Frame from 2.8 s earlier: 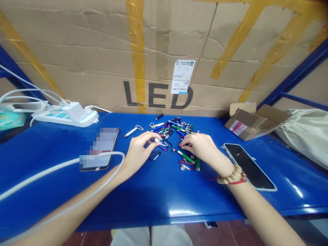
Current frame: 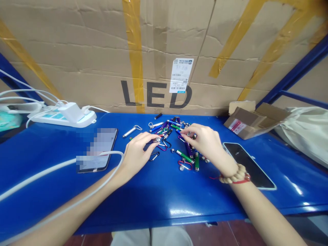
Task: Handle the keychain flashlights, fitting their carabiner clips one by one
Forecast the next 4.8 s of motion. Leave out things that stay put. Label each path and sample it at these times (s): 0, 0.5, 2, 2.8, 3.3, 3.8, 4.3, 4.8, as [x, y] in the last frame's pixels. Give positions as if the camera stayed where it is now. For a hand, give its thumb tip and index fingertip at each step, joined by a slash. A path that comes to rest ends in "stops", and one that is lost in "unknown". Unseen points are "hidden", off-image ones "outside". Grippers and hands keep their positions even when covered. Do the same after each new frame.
blue keychain flashlight: [153, 141] [153, 141] [152, 142] [152, 143] [153, 145] stops
left hand: [157, 141]/[160, 140] [158, 142]/[161, 141] [158, 142]/[159, 140] [160, 144]/[160, 141] [161, 146]/[162, 143] [162, 148]/[164, 145] stops
right hand: [185, 134]/[183, 134] [199, 129]/[193, 127] [178, 134]/[180, 136] [178, 135]/[177, 135] [179, 131]/[179, 131] [166, 148]/[161, 144] stops

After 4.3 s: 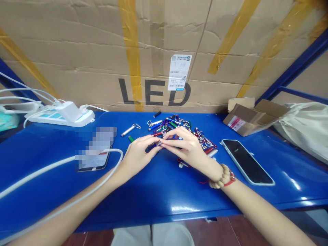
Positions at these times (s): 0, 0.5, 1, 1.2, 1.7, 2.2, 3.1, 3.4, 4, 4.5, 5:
blue keychain flashlight: [152, 146] [152, 145] [150, 141] [150, 141] [150, 141] [155, 143] [160, 148] [160, 151] [158, 145] [156, 146] [161, 161]
flashlight end cap with ring: hidden hidden [171, 147] [171, 144] [173, 139] [165, 138] [167, 147] [166, 149] [164, 143] [163, 144] [169, 160]
left hand: [161, 146]/[163, 143] [160, 144]/[163, 142] [159, 140]/[160, 138] [159, 141]/[160, 138] [159, 141]/[160, 138] [160, 143]/[163, 140] [162, 149]/[166, 146] [162, 151]/[166, 150] [159, 146]/[165, 142] [162, 146]/[165, 144] [169, 164]/[169, 160]
right hand: [165, 145]/[160, 144] [165, 146]/[161, 143] [171, 149]/[171, 143] [172, 145]/[171, 144] [174, 140]/[171, 137] [168, 138]/[163, 134] [168, 147]/[170, 155] [166, 150]/[170, 158] [164, 145]/[168, 149] [180, 127]/[178, 122] [179, 128]/[176, 120]

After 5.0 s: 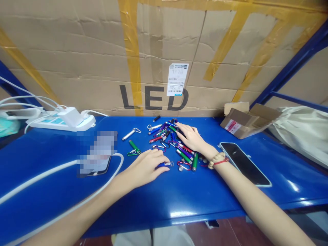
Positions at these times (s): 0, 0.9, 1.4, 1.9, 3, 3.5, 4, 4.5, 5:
blue carabiner clip: hidden hidden [197, 135] [193, 147] [166, 149] [164, 151] [166, 142] [164, 145] [162, 150]
left hand: [169, 167]/[169, 164] [164, 158]/[163, 159] [164, 156]/[163, 158] [162, 155]/[163, 157] [161, 145]/[154, 159] [161, 147]/[154, 160] [165, 149]/[162, 148] [160, 147]/[160, 147] [158, 147]/[163, 150]
right hand: [178, 132]/[175, 124] [203, 122]/[196, 119] [197, 136]/[199, 136] [194, 149]/[196, 149] [164, 154]/[162, 150] [161, 155]/[165, 158] [163, 145]/[163, 146] [163, 146]/[162, 145] [163, 152]/[162, 160]

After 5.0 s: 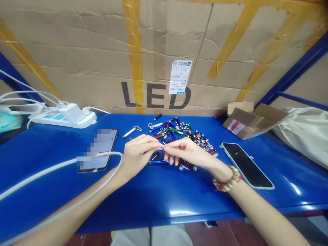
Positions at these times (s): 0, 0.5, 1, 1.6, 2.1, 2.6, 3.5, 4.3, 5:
blue keychain flashlight: [158, 163] [158, 163] [158, 163] [158, 163] [158, 163] [158, 163] [158, 163] [158, 163] [157, 147]
blue carabiner clip: [162, 148] [165, 154] [166, 152] [166, 147] [171, 145] [167, 148] [163, 150] [171, 141] [170, 139]
flashlight end cap with ring: [169, 161] [169, 161] [169, 161] [169, 161] [169, 161] [169, 161] [169, 161] [169, 161] [165, 144]
left hand: [159, 145]/[163, 148] [160, 151]/[166, 154] [157, 152]/[166, 153] [161, 152]/[166, 146] [167, 152]/[162, 150] [163, 148]/[157, 155] [162, 146]/[155, 158] [164, 152]/[162, 157] [161, 147]/[160, 144]
right hand: [163, 150]/[162, 158] [166, 159]/[160, 162] [163, 157]/[166, 166] [165, 151]/[162, 157] [169, 150]/[168, 155] [164, 154]/[162, 151] [163, 156]/[166, 159] [172, 144]/[173, 149] [173, 141]/[169, 139]

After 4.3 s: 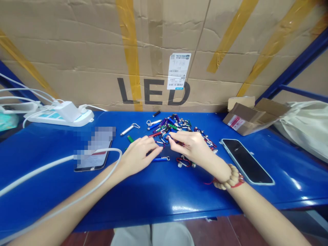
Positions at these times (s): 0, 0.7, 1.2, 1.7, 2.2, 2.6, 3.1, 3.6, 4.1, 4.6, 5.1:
blue keychain flashlight: [159, 159] [154, 144] [156, 143] [153, 139] [149, 140] [144, 135] [130, 128] [126, 121] [116, 120] [121, 127] [134, 134]
green flashlight with green carabiner: [131, 139] [131, 139] [131, 139] [131, 139] [131, 139] [131, 139] [131, 139] [131, 139] [131, 139] [131, 137] [150, 154]
blue carabiner clip: [168, 138] [167, 136] [165, 137] [164, 136] [160, 140] [155, 138] [137, 128] [141, 120] [124, 118] [131, 124] [143, 131]
flashlight end cap with ring: [168, 159] [163, 141] [163, 142] [159, 136] [156, 138] [151, 134] hidden hidden hidden hidden hidden
left hand: [162, 149]/[160, 154] [159, 144]/[158, 141] [160, 144]/[163, 143] [157, 140]/[159, 139] [156, 140]/[155, 138] [148, 134]/[149, 133] [133, 129]/[132, 127] [133, 121]/[133, 120] [130, 125]/[125, 122] [136, 132]/[131, 130] [156, 135]/[147, 134]
right hand: [169, 141]/[171, 146] [170, 138]/[167, 136] [170, 139]/[166, 136] [168, 139]/[165, 136] [171, 133]/[168, 132] [169, 136]/[171, 137] [169, 137]/[169, 135] [175, 131]/[175, 129] [177, 130]/[176, 129] [174, 132]/[173, 133] [152, 155]/[150, 155]

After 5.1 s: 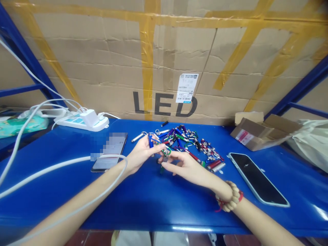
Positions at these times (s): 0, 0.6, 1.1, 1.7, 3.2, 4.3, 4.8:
blue keychain flashlight: [151, 141] [150, 153] [153, 153] [153, 153] [205, 153] [219, 140] [219, 141]
green flashlight with green carabiner: [163, 159] [178, 156] [181, 154] [170, 154] [199, 133] [223, 134] [217, 137]
blue carabiner clip: [155, 139] [150, 139] [144, 138] [150, 139] hidden [210, 136] [211, 137]
left hand: [167, 143]/[158, 142] [153, 129]/[152, 140] [157, 144]/[153, 138] [159, 141]/[155, 138] [160, 139]/[169, 137] [168, 151]/[172, 154] [165, 147]/[169, 152]
right hand: [163, 162]/[160, 162] [174, 144]/[169, 144] [177, 144]/[170, 140] [172, 150]/[164, 143] [201, 133]/[198, 123] [221, 135]/[215, 133] [218, 143]/[220, 139]

